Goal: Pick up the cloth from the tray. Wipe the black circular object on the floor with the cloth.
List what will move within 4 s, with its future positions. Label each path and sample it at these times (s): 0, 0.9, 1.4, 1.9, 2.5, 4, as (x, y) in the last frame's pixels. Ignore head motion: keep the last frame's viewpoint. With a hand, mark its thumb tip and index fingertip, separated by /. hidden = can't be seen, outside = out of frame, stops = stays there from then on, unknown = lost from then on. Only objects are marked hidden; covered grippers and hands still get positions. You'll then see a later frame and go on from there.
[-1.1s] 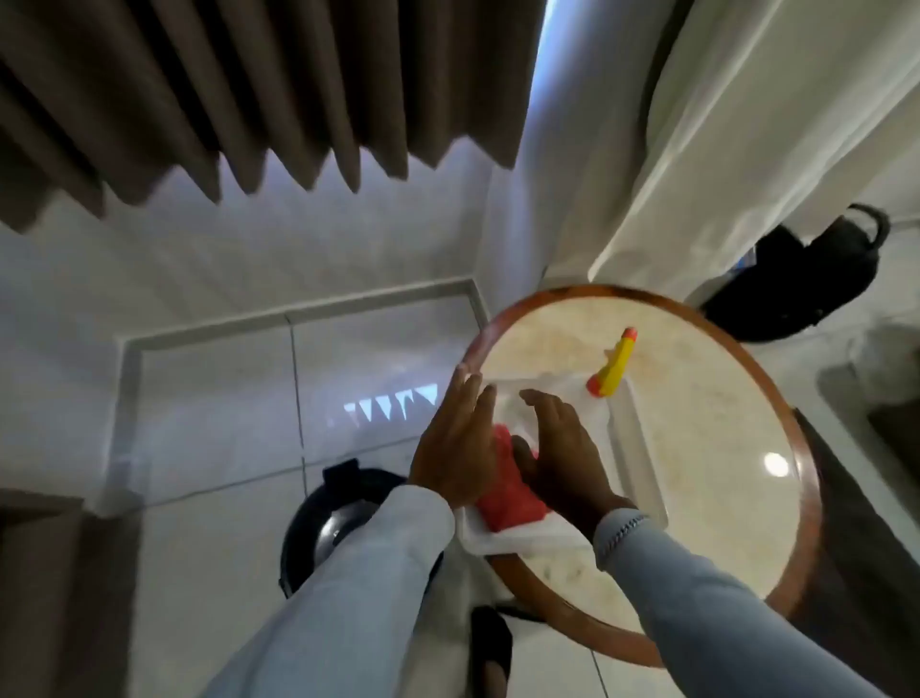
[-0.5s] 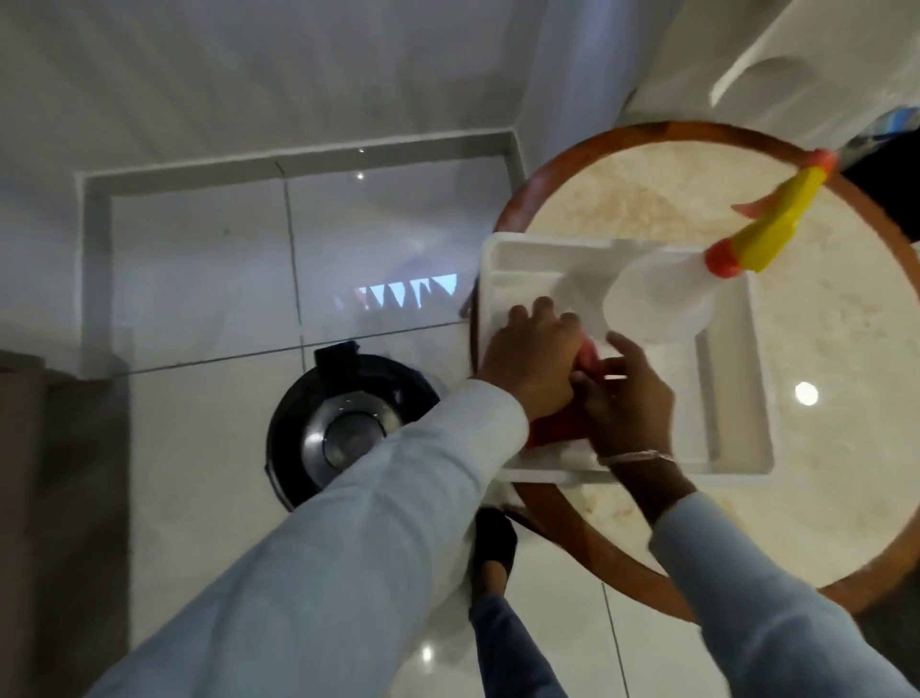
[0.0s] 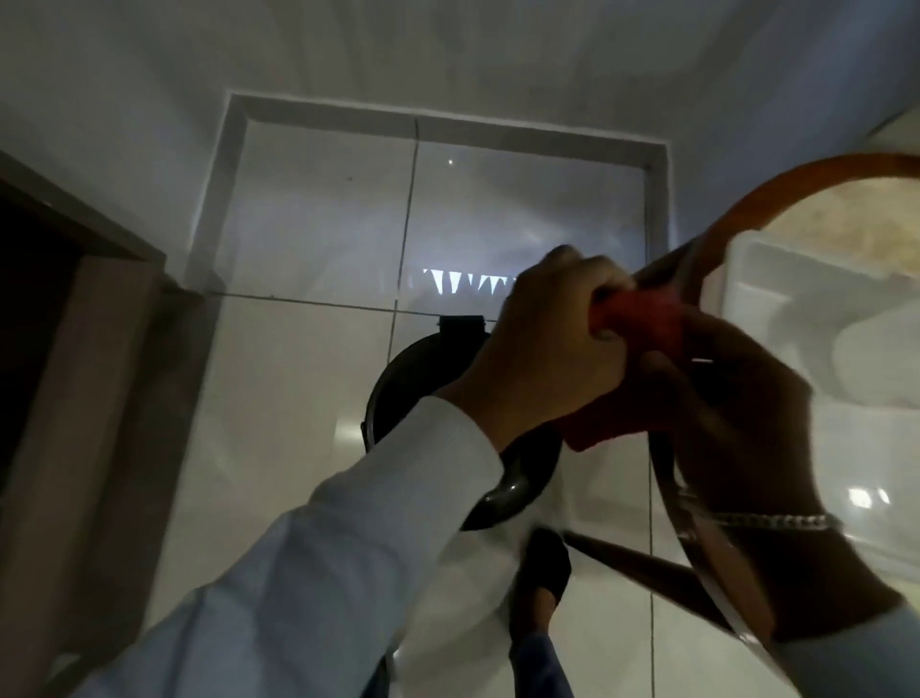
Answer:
red cloth: (632, 360) (463, 388) (488, 418) (495, 413) (464, 388) (418, 386)
left hand: (611, 334)/(626, 297) (426, 485)/(409, 374) (426, 485)/(410, 372) (428, 484)/(410, 374) (430, 482)/(411, 374) (448, 390)/(415, 346)
right hand: (644, 358)/(657, 307) (435, 421)/(440, 379) (459, 445)/(467, 404) (466, 436)/(477, 396) (432, 397)/(449, 364) (492, 401)/(498, 359)

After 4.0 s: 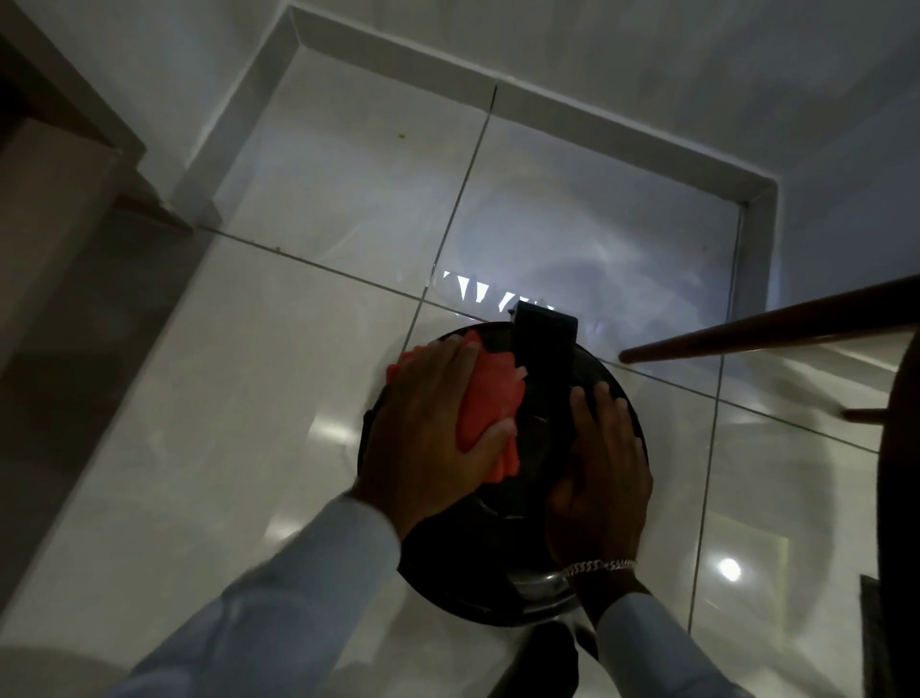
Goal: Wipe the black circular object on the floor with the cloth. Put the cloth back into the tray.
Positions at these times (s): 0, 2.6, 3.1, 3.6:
red cloth: (467, 403) (570, 580) (834, 631) outside
left hand: (510, 421)/(469, 343) (503, 406)/(539, 371) (498, 425)/(522, 377) outside
right hand: (560, 449)/(583, 389) (529, 584)/(582, 549) unknown

